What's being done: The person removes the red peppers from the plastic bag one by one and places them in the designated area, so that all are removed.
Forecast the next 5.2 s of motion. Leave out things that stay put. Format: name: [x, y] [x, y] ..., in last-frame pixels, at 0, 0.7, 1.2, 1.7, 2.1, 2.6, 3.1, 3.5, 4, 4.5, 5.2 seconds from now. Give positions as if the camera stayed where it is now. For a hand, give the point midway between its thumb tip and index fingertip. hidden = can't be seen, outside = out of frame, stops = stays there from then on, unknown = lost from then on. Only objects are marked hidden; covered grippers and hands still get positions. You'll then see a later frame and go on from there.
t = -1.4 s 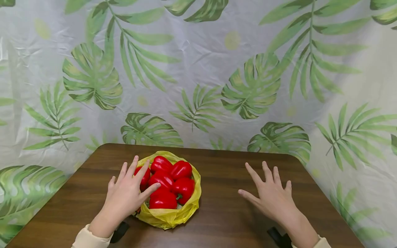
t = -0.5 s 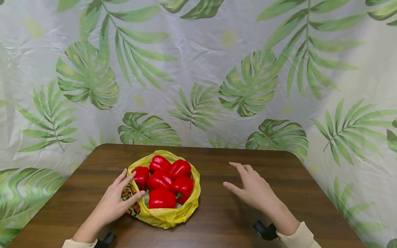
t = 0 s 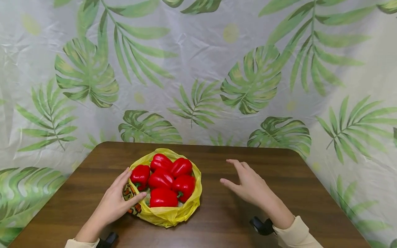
right hand: [225, 169] [203, 163] [193, 161] [189, 159] [188, 159] [187, 162] [185, 164] [185, 164] [186, 162] [186, 160] [186, 158]

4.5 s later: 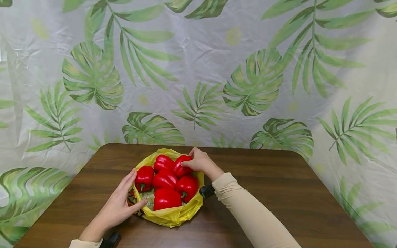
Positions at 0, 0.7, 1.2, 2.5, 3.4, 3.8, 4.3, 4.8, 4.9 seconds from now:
red bell pepper: [183, 165] [183, 165] [183, 164] [181, 164] [186, 160] [192, 159] [202, 158] [212, 159] [214, 161]
right hand: [189, 161] [189, 158] [189, 157] [187, 156] [192, 153] [198, 152] [208, 151] [217, 153] [219, 154]

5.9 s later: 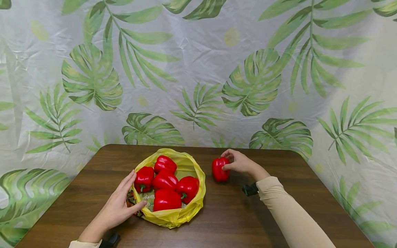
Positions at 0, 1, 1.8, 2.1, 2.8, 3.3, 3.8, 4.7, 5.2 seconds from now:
right hand: [225, 163] [223, 160] [223, 154] [218, 151] [202, 156] [190, 170] [186, 182] [188, 188] [187, 189]

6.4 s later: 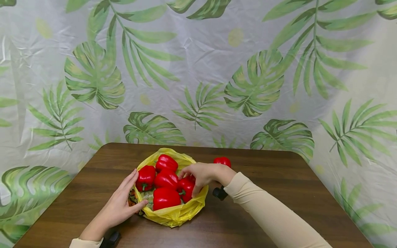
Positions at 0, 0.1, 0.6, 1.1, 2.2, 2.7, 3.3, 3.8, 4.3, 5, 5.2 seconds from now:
red bell pepper: [189, 187] [189, 187] [189, 185] [188, 181] [194, 172] [201, 169] [217, 164] [228, 161] [237, 160] [242, 167] [242, 169]
right hand: [188, 187] [188, 186] [187, 180] [187, 174] [196, 161] [205, 158] [220, 153] [234, 151] [244, 152] [249, 160] [249, 162]

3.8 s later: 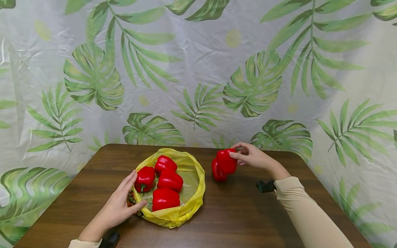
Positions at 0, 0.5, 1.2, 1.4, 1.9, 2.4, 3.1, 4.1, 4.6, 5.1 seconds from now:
red bell pepper: [227, 161] [236, 161] [241, 167] [241, 170] stops
right hand: [233, 151] [243, 152] [248, 160] [247, 162] [246, 164] [247, 165] [250, 161] [237, 141] [218, 145] [206, 149]

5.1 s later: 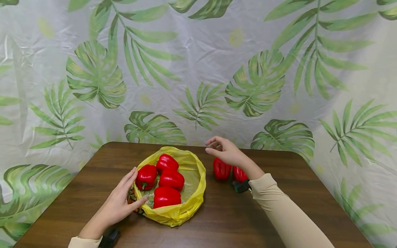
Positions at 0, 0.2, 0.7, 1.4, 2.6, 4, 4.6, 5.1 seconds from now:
right hand: [208, 148] [203, 150] [189, 157] [177, 166] [170, 175] [178, 175] stops

